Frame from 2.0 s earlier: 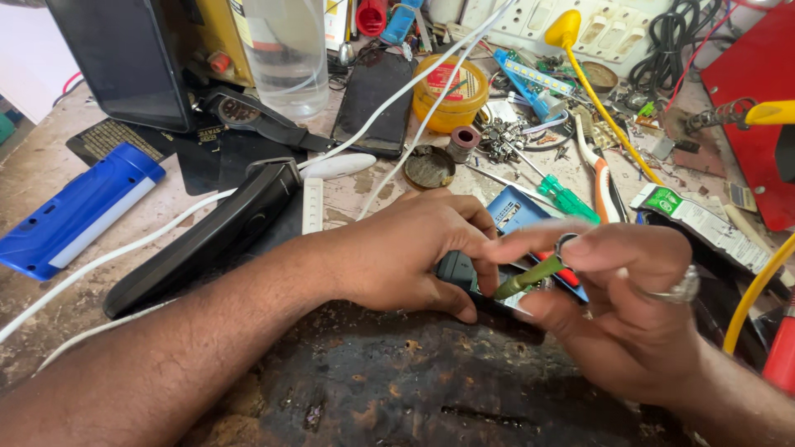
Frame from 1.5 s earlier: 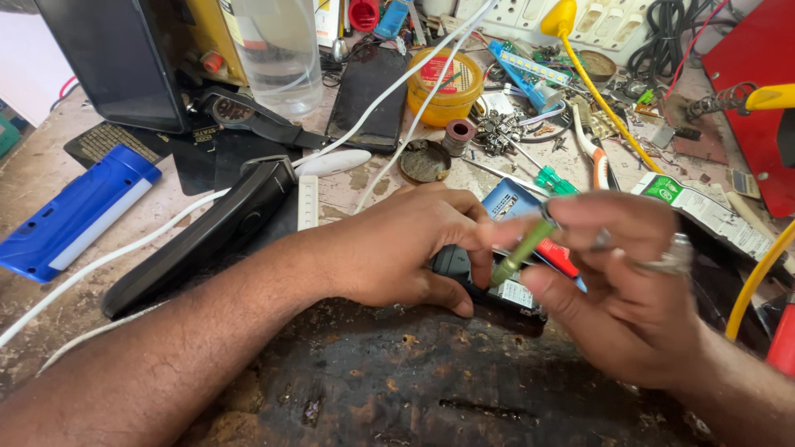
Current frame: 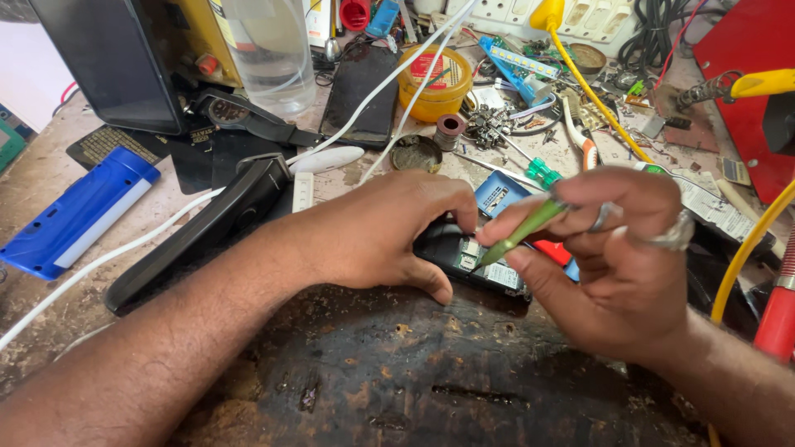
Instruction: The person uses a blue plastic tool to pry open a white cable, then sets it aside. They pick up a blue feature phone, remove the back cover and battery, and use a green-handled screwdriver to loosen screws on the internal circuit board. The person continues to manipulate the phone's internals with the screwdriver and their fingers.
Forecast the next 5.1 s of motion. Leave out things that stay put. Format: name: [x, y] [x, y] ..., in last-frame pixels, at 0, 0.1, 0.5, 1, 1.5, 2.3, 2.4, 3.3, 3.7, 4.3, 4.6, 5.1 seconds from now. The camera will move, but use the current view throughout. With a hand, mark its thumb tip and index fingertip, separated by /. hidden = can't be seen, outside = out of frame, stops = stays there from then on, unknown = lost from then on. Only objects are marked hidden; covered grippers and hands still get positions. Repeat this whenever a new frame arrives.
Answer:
blue and black feature phone: [470, 261] [472, 259] [474, 248] [513, 212] [495, 189] [482, 164] [477, 138] [471, 95] [472, 131] [477, 256] [494, 270] [500, 244]
slim olive-green precision screwdriver: [513, 238] [527, 220] [641, 126] [662, 107] [626, 116] [651, 125] [645, 130] [495, 208] [542, 187] [577, 166] [571, 163] [597, 167]
left hand: [450, 302]/[469, 236] [448, 299]/[469, 231] [455, 270]/[463, 234] [506, 224]/[501, 209] [495, 165]/[485, 184] [476, 135]/[476, 156] [465, 122]/[467, 136] [462, 133]/[442, 116] [463, 173]/[459, 118] [448, 285]/[489, 232] [464, 295]/[514, 225] [459, 268]/[489, 203]
right hand: [520, 257]/[568, 184] [532, 240]/[589, 161] [619, 151]/[743, 69] [640, 124]/[772, 57] [605, 136]/[719, 60] [614, 147]/[743, 63] [614, 144]/[738, 51] [483, 226]/[496, 214] [517, 193]/[516, 180] [562, 178]/[555, 162] [576, 167]/[575, 140] [584, 164]/[564, 153]

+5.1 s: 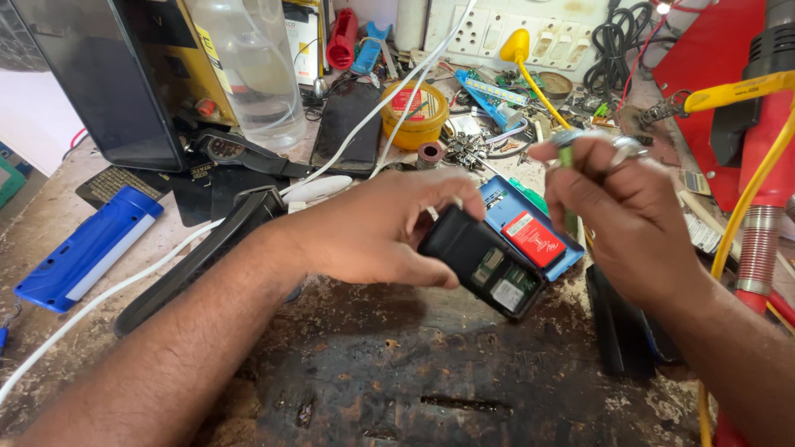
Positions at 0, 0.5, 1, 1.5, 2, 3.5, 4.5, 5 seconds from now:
blue and black feature phone: [482, 262] [448, 223] [458, 207] [460, 207] [450, 200] [479, 169] [470, 186] [469, 187]
slim olive-green precision screwdriver: [569, 186] [529, 219] [566, 166] [532, 180] [543, 188] stops
left hand: [445, 287]/[470, 223] [465, 197]/[479, 153] [460, 186]/[471, 144] [453, 198]/[484, 144] [451, 170]/[448, 130] [493, 243]/[428, 89] [476, 240]/[425, 108] [465, 221]/[429, 113]
right hand: [556, 184]/[538, 174] [512, 236]/[502, 223] [559, 179]/[542, 168] [543, 204]/[544, 188] [459, 294]/[462, 244] [503, 247]/[553, 198] [491, 265]/[520, 223] [491, 264]/[518, 220]

